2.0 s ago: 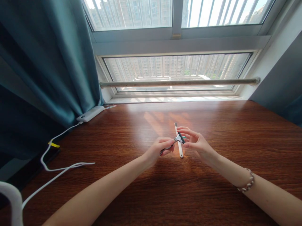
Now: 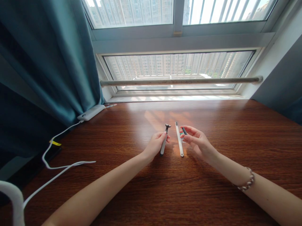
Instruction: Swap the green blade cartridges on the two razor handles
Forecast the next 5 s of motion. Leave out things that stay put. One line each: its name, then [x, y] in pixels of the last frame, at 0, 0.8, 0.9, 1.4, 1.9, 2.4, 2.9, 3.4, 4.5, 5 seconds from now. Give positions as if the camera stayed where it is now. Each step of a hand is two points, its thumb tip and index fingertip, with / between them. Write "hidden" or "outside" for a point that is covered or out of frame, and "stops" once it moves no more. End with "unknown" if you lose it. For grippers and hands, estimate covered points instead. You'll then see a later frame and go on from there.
grey and black razor handle: [165, 141] [166, 147] [165, 149] [163, 145] [164, 145] [162, 143] stops
green blade cartridge: [184, 131] [184, 132] [184, 132] [184, 133] [183, 134] [180, 140] [178, 146] [175, 139] [181, 143] [179, 141]
left hand: [168, 132]/[171, 139] [170, 140]/[166, 144] [169, 141]/[165, 144] [167, 139]/[164, 141] [166, 138]/[164, 138] [179, 142]/[183, 136] [177, 139]/[182, 144] [174, 138]/[176, 135] [179, 149]/[183, 137] [178, 145]/[183, 141]
right hand: [184, 137]/[182, 128] [185, 137]/[182, 128] [184, 137]/[182, 128] [184, 138]/[181, 129] [182, 141]/[180, 129] [179, 147]/[178, 134] [178, 151]/[173, 138] [184, 140]/[182, 124] [181, 145]/[178, 143] [182, 144]/[179, 137]

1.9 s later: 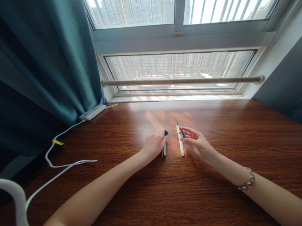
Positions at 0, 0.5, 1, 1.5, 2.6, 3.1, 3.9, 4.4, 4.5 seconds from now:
green blade cartridge: [183, 134] [180, 140] [178, 145] [176, 138] [181, 143] [180, 140] [180, 142] [166, 142] [166, 143]
white toothbrush: [180, 139] [180, 139] [180, 139] [180, 139] [180, 139] [180, 139] [181, 137] [193, 140] [187, 147]
left hand: [167, 138]/[164, 138] [179, 141]/[183, 136] [177, 138]/[182, 144] [174, 137]/[176, 134] [180, 148]/[183, 137] [178, 144]/[183, 140] [179, 147]/[182, 142] [166, 147]/[170, 139] [165, 149]/[168, 140]
right hand: [183, 140]/[181, 129] [179, 146]/[178, 133] [179, 150]/[173, 138] [185, 139]/[183, 123] [182, 144]/[178, 142] [183, 144]/[179, 136] [186, 146]/[185, 144] [195, 149]/[197, 155] [195, 156]/[196, 161]

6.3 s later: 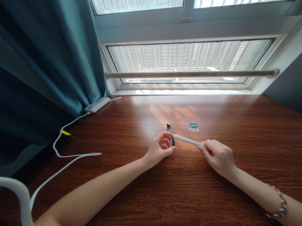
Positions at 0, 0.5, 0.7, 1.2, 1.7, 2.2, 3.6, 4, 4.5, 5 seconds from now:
left hand: [176, 148]/[173, 138] [176, 150]/[174, 138] [175, 149]/[174, 137] [175, 150]/[175, 135] [174, 143]/[174, 137] [175, 145]/[175, 141] [176, 150]/[172, 131] [176, 150]/[173, 131] [175, 148]/[171, 129] [176, 150]/[171, 128]

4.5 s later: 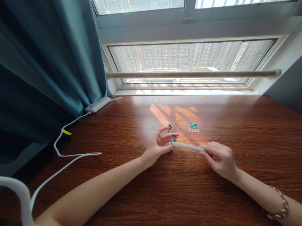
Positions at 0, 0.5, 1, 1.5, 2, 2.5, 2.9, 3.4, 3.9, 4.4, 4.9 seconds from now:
green blade cartridge: [174, 141] [175, 142] [175, 142] [174, 141] [172, 141] [171, 140] [170, 144] [174, 150] [183, 153] [178, 149] [175, 144]
white toothbrush: [190, 147] [190, 146] [190, 144] [191, 143] [191, 145] [190, 144] [190, 144] [187, 156] [180, 159] [194, 149] [195, 143]
left hand: [175, 148]/[171, 129] [175, 151]/[171, 128] [177, 151]/[176, 134] [175, 147]/[174, 133] [174, 144]/[173, 137] [170, 137]/[175, 136] [171, 139]/[171, 135] [175, 143]/[175, 140] [188, 155]/[187, 146] [182, 154]/[184, 150] [176, 149]/[180, 143]
right hand: [202, 153]/[200, 150] [202, 150]/[200, 148] [202, 150]/[200, 148] [203, 150]/[202, 148] [203, 152]/[201, 150] [202, 151]/[201, 149] [202, 151]/[200, 149] [195, 159]/[196, 159] [192, 162]/[188, 159] [206, 155]/[200, 151] [205, 148]/[202, 147]

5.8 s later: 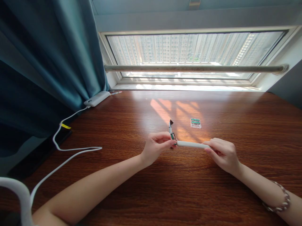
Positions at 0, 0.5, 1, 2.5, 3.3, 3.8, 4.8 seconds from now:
white toothbrush: [194, 145] [195, 141] [194, 139] [195, 139] [195, 135] [193, 144] [195, 137]
left hand: [176, 142]/[177, 144] [177, 138]/[179, 138] [176, 137]/[179, 137] [181, 146]/[180, 133] [179, 145]/[180, 133] [180, 146]/[178, 133] [179, 143]/[181, 131]

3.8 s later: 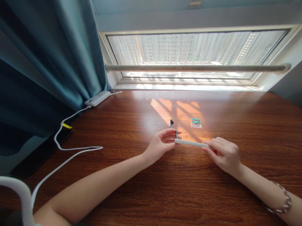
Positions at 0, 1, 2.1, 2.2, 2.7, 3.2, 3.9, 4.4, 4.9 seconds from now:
white toothbrush: [193, 144] [195, 137] [196, 138] [196, 137] [196, 138] [196, 134] [193, 140] stops

